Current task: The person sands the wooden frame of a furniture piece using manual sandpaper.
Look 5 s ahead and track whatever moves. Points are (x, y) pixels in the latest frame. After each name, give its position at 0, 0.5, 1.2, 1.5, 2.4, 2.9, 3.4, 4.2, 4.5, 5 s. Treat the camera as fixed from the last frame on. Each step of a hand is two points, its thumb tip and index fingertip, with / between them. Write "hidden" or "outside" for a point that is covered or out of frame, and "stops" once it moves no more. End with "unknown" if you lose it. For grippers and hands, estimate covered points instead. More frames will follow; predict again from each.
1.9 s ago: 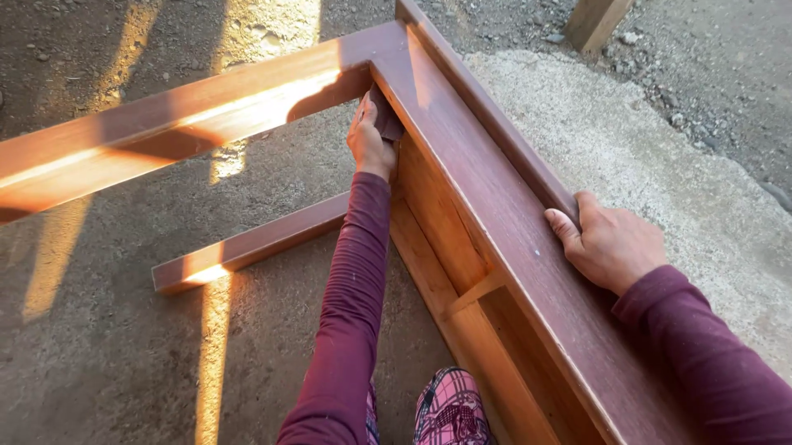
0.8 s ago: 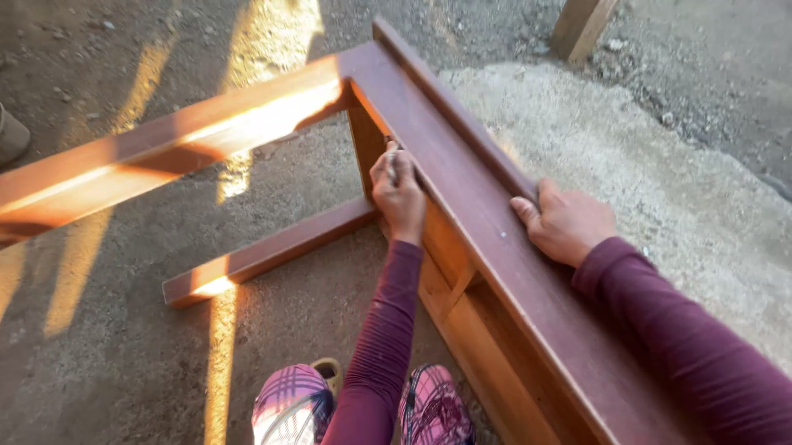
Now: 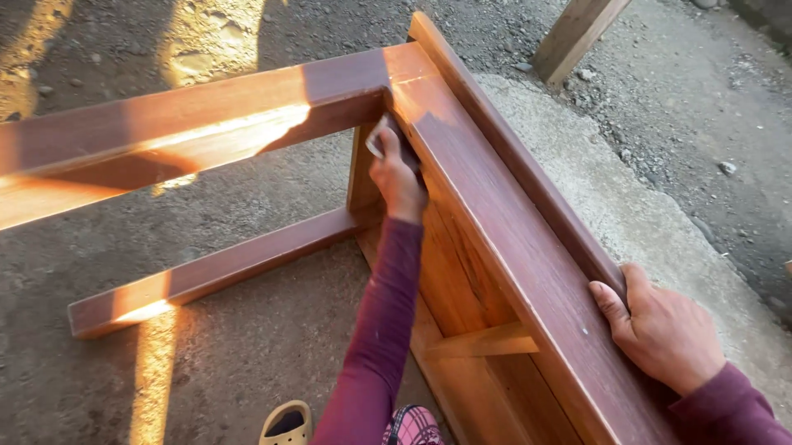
folded maroon sandpaper: (384, 136) (384, 127) (432, 199) (397, 129) (396, 106) (421, 139) (425, 151) (427, 164) (399, 104) (437, 128)
left hand: (382, 129)/(400, 126) (385, 121)/(390, 109) (437, 196)/(434, 178) (406, 119)/(407, 109) (402, 101)/(397, 88) (429, 144)/(425, 127) (429, 148)/(432, 142) (436, 167)/(434, 149) (401, 103)/(401, 93) (433, 134)/(436, 126)
right hand: (600, 286)/(628, 282) (599, 286)/(625, 277) (599, 285)/(626, 278) (603, 280)/(631, 275) (607, 278)/(634, 277) (612, 282)/(641, 276) (610, 278)/(643, 278) (604, 277)/(634, 276) (605, 275)/(633, 276) (613, 273)/(645, 277)

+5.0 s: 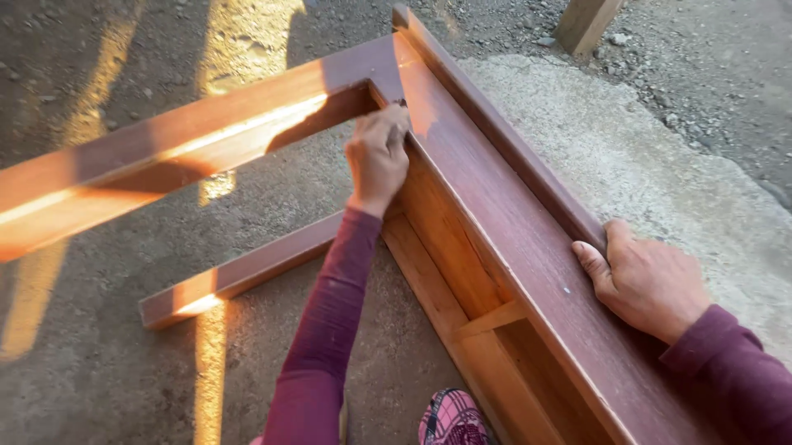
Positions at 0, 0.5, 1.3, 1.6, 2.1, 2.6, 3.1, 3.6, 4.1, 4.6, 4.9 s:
folded maroon sandpaper: (398, 114) (392, 111) (407, 76) (407, 87) (416, 95) (477, 121) (470, 146) (480, 185) (438, 121) (445, 120) (447, 117)
left hand: (396, 119)/(398, 112) (389, 110)/(392, 102) (422, 121)/(433, 97) (443, 149)/(445, 115) (430, 134)/(435, 100) (477, 171)/(472, 123) (280, 112)/(245, 85) (289, 119)/(260, 93) (288, 115)/(258, 98) (281, 105)/(249, 89) (280, 105)/(249, 88)
right hand: (578, 243)/(616, 245) (582, 247)/(617, 242) (611, 232)/(650, 247) (613, 246)/(652, 266) (607, 255)/(647, 273) (432, 180)/(484, 112) (456, 124)/(472, 125) (455, 174)/(473, 180) (425, 104)/(450, 100) (449, 105)/(452, 62) (424, 128)/(442, 105)

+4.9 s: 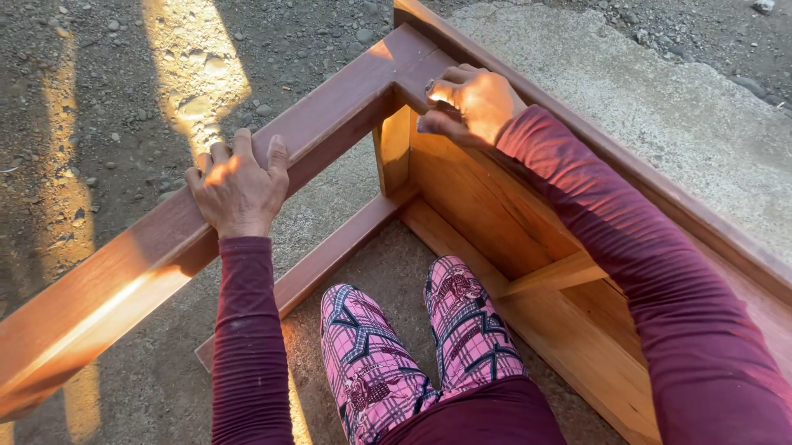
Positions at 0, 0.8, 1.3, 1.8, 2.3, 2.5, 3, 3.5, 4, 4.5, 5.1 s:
folded maroon sandpaper: (443, 111) (495, 52) (462, 132) (464, 116) (580, 144) (539, 119) (410, 28) (390, 18) (414, 22) (507, 83) (543, 68)
right hand: (424, 127)/(435, 101) (491, 57)/(485, 41) (467, 157)/(448, 133) (443, 127)/(441, 109) (604, 156)/(572, 125) (539, 144)/(525, 106) (402, 48)/(402, 26) (396, 40)/(378, 17) (415, 52)/(404, 22) (511, 117)/(489, 84) (560, 66)/outside

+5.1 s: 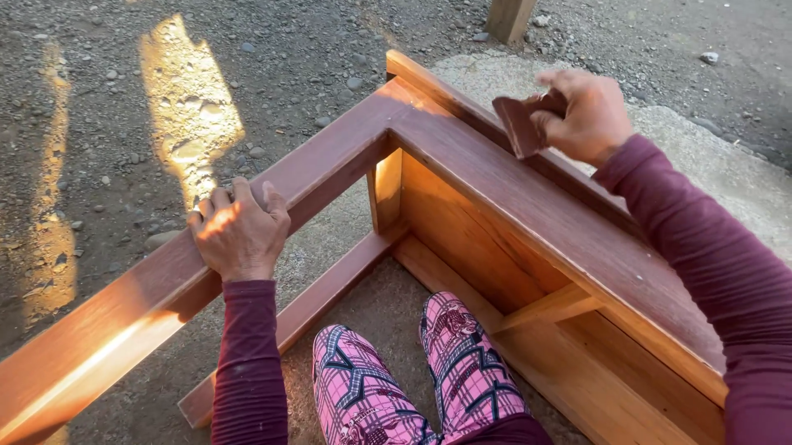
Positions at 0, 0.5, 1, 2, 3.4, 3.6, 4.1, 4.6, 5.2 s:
folded maroon sandpaper: (525, 124) (531, 129) (521, 145) (403, 68) (519, 130) (465, 96) (614, 203) (562, 162) (445, 98)
left hand: (267, 186)/(240, 186) (269, 187)/(241, 185) (275, 189)/(247, 181) (276, 196)/(251, 184) (270, 197)/(249, 192) (273, 193)/(255, 189) (265, 206)/(251, 210) (259, 213)/(246, 203) (275, 212)/(260, 201)
right hand: (540, 122)/(548, 59) (502, 150)/(540, 114) (511, 151)/(539, 148) (401, 68)/(415, 57) (500, 140)/(530, 123) (452, 113)/(482, 96) (593, 210)/(626, 205) (541, 176)/(573, 163) (434, 109)/(460, 92)

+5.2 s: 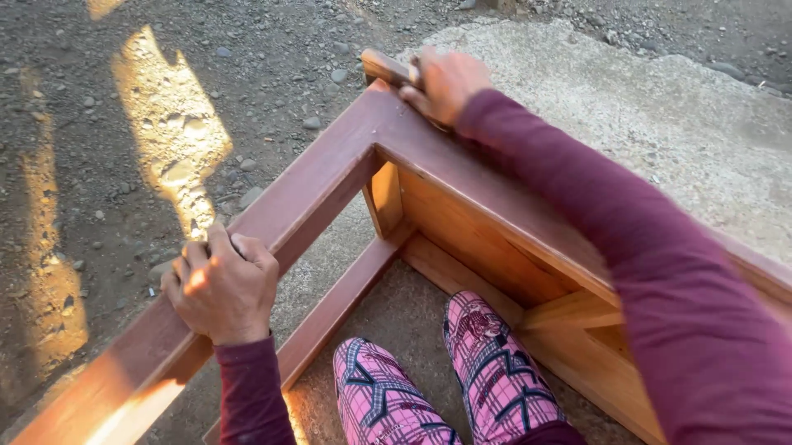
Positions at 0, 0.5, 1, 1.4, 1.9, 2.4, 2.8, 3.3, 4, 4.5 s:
folded maroon sandpaper: (416, 78) (600, 177) (681, 223) (777, 277) (453, 126) (376, 80) (391, 90) (493, 130) (366, 258) (147, 442)
left hand: (231, 238)/(213, 227) (222, 236)/(209, 237) (223, 239)/(212, 230) (223, 256)/(212, 243) (225, 252)/(211, 244) (223, 252)/(203, 245) (226, 260)/(201, 253) (212, 248)/(193, 248) (355, 335)/(352, 293) (175, 409)/(145, 388)
right hand: (405, 93)/(432, 68) (570, 190)/(610, 166) unknown

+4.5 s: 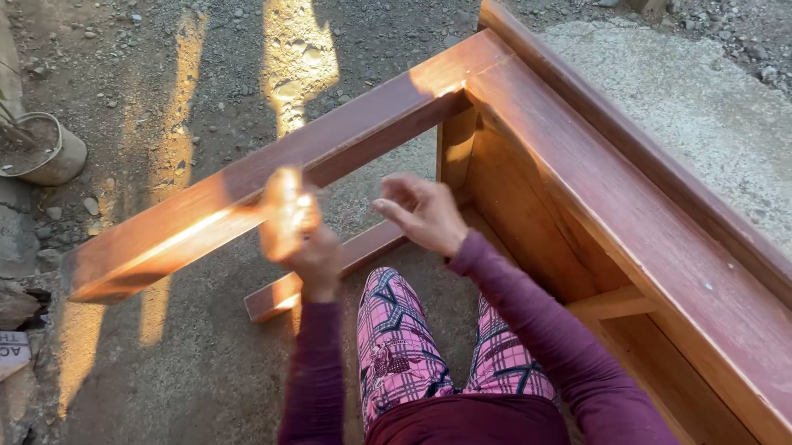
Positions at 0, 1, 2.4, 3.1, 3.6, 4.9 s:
folded maroon sandpaper: (287, 210) (215, 235) (365, 151) (291, 194) (340, 162) (132, 264)
left hand: (305, 199)/(294, 179) (241, 221)/(231, 222) (361, 169)/(350, 138) (327, 182)/(316, 170) (364, 161)/(358, 150) (173, 249)/(174, 259)
right hand: (389, 192)/(387, 189) (489, 134)/(476, 86) (491, 118)/(471, 74) (483, 126)/(462, 78) (482, 129)/(461, 85) (492, 140)/(472, 92)

